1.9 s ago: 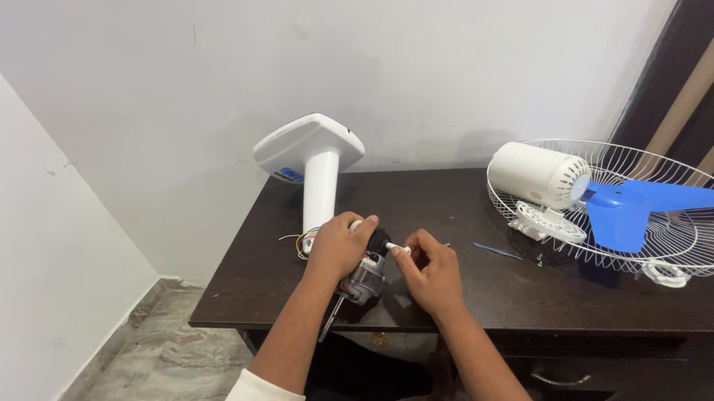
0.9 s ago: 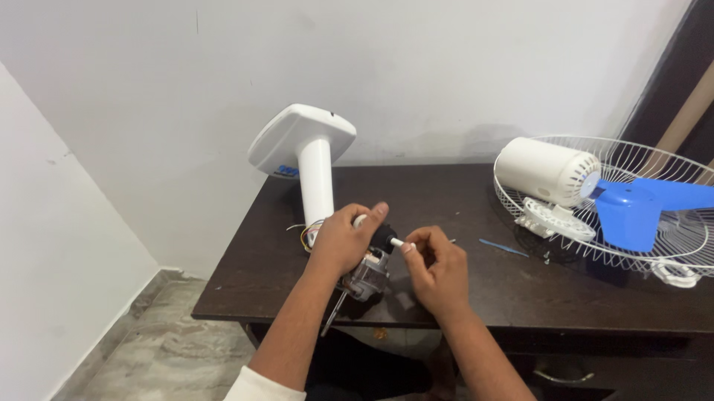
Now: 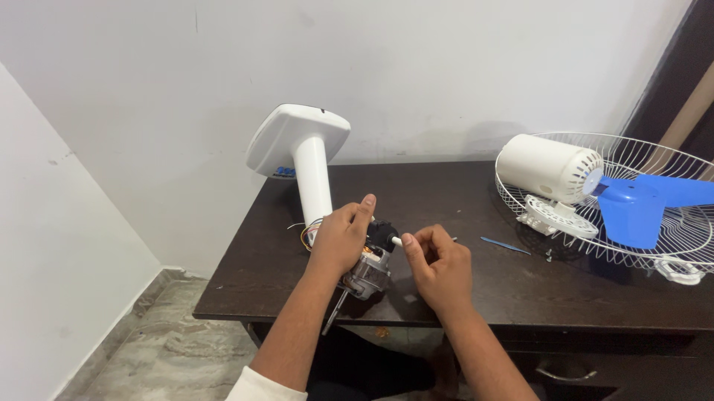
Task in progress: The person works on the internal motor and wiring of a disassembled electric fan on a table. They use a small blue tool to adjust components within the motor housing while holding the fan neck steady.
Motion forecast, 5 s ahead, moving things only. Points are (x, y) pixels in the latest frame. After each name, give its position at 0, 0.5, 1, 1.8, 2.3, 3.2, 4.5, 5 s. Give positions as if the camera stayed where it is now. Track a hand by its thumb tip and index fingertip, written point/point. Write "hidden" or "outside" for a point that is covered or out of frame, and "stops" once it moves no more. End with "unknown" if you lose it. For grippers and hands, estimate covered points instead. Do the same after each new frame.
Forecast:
white fan stand with base: (309, 158) (303, 159) (306, 155) (318, 154) (330, 154) (323, 152) stops
left hand: (371, 197)/(365, 228) (371, 196)/(362, 231) (352, 191)/(369, 219) (372, 200)/(378, 227) (380, 215)/(379, 229) (367, 201)/(367, 210) (353, 288)/(321, 232) (351, 285)/(332, 240)
right hand: (407, 235)/(413, 248) (399, 241)/(406, 248) (407, 238)/(415, 233) (406, 247)/(414, 234) (411, 245)/(405, 247) (372, 276)/(388, 224) (364, 285)/(388, 222) (375, 293)/(387, 213)

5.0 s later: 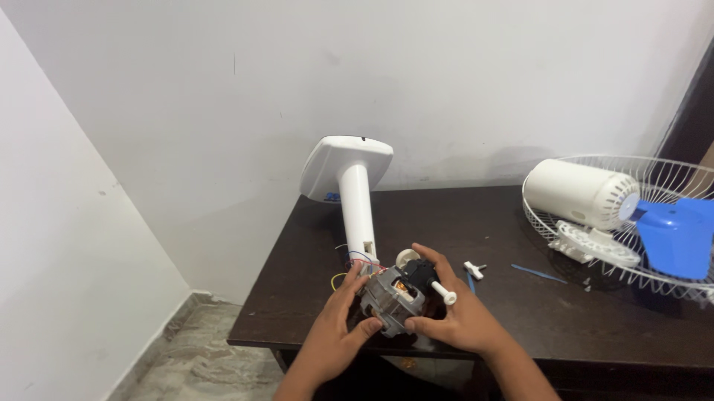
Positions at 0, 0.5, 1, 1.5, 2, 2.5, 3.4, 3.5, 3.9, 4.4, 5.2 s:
metal fan motor with black gearbox: (396, 296) (392, 290) (395, 290) (381, 287) (339, 285) (337, 293) (337, 294) (335, 292) (344, 291) (339, 291) (313, 295)
white fan stand with base: (353, 185) (365, 179) (380, 178) (386, 177) (382, 179) (418, 192) (429, 197) (434, 201) (430, 207) (439, 204) (436, 208)
left hand: (382, 318)/(361, 271) (372, 304)/(350, 265) (398, 280)/(373, 258) (376, 274)/(365, 254) (331, 273)/(336, 255) (322, 286)/(338, 268) (324, 286)/(317, 266) (328, 288)/(302, 263) (385, 302)/(313, 269) (370, 311)/(329, 260) (326, 335)/(313, 276)
right hand: (406, 327)/(416, 246) (402, 319)/(412, 258) (396, 324)/(416, 263) (398, 326)/(408, 259) (418, 312)/(409, 257) (419, 298)/(419, 256) (466, 264)/(509, 228) (467, 263)/(510, 226) (460, 270)/(488, 225) (451, 268)/(498, 221) (461, 251)/(503, 213)

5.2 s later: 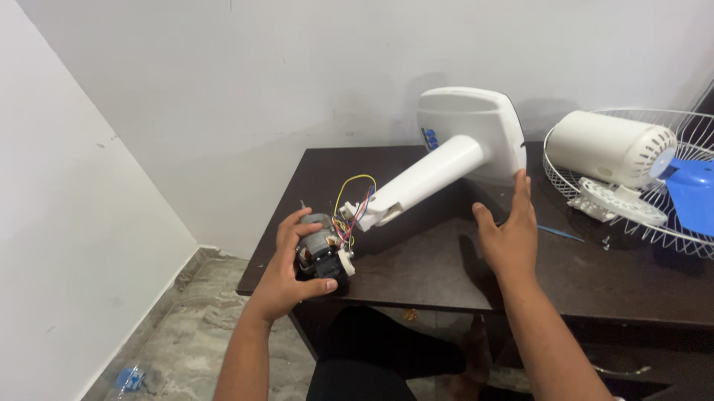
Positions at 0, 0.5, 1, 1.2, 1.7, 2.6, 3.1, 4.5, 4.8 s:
metal fan motor with black gearbox: (320, 247) (320, 249) (331, 246) (336, 240) (336, 238) (339, 237) (356, 241) (377, 240) (375, 237)
white fan stand with base: (453, 158) (449, 157) (447, 153) (451, 148) (464, 141) stops
small thin blue tool: (482, 241) (482, 241) (482, 241) (482, 241) (482, 241) (482, 241) (462, 273) (427, 285) (400, 279)
left hand: (333, 287)/(320, 229) (330, 287)/(324, 224) (337, 290)/(334, 225) (342, 284)/(339, 221) (344, 282)/(340, 218) (349, 282)/(340, 216) (366, 284)/(355, 216) (399, 286)/(369, 215) (397, 284)/(371, 213)
right hand: (476, 207)/(525, 166) (499, 221)/(522, 162) (519, 212)/(512, 155) (514, 213)/(516, 154) (484, 219)/(484, 199) (495, 226)/(494, 215) (454, 321)/(466, 294) (438, 306)/(436, 293) (413, 291)/(406, 294)

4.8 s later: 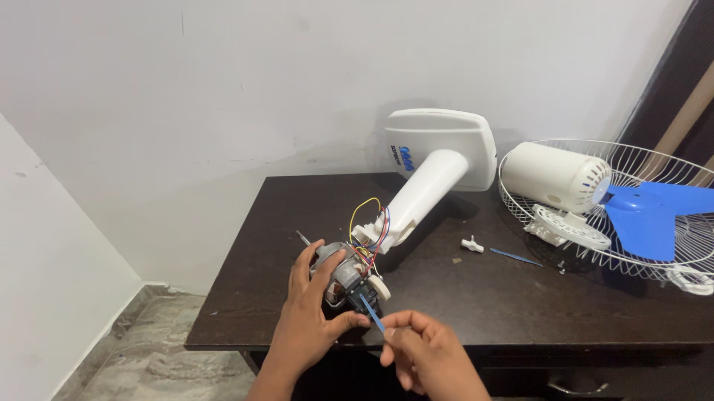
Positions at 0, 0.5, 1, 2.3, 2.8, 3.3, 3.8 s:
left hand: (372, 324)/(341, 250) (371, 324)/(347, 256) (372, 321)/(346, 258) (361, 316)/(347, 263) stops
right hand: (389, 329)/(381, 333) (388, 323)/(378, 324) (393, 324)/(382, 326) (403, 323)/(391, 324) (401, 322)/(390, 324) (396, 315)/(384, 329) (386, 316)/(384, 332)

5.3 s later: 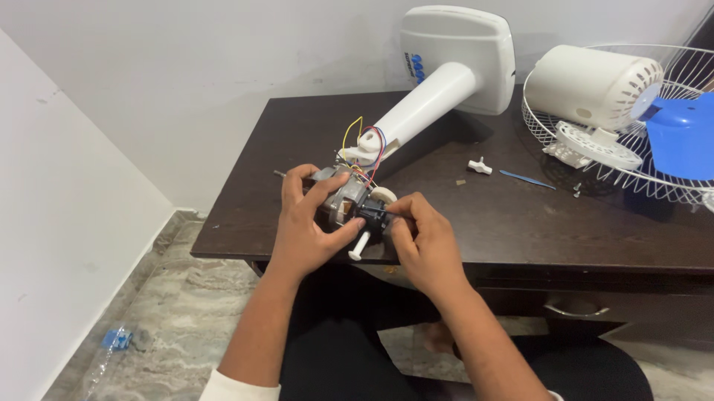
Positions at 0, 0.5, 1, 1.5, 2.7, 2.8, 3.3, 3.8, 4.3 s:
metal fan motor with black gearbox: (349, 198) (347, 199) (350, 196) (351, 196) (347, 194) (347, 196) (343, 190) (355, 160) (336, 187)
small thin blue tool: (379, 212) (372, 216) (372, 213) (383, 219) (375, 218) (372, 217) (369, 210) (390, 193) (374, 210)
left hand: (360, 226)/(344, 179) (353, 229)/(343, 180) (352, 224)/(346, 176) (354, 222)/(346, 175) (354, 225)/(347, 177) (355, 225)/(346, 176) (353, 219)/(344, 170) (362, 193)/(359, 143) (347, 218)/(340, 172)
right hand: (398, 220)/(395, 213) (391, 229)/(386, 215) (399, 223)/(386, 210) (398, 228)/(394, 227) (396, 234)/(387, 214) (392, 239)/(381, 218) (387, 222)/(379, 205) (412, 195)/(411, 192) (391, 212)/(391, 214)

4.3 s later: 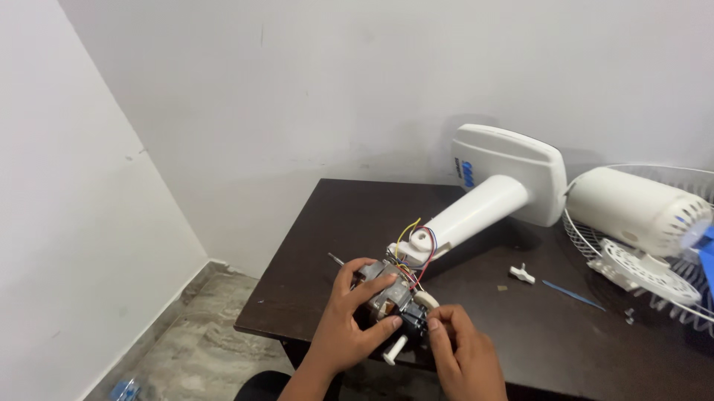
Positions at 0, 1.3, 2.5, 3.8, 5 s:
right hand: (435, 321)/(433, 322) (448, 308)/(434, 301) (431, 330)/(431, 315) (432, 315)/(435, 319) (435, 324)/(425, 311)

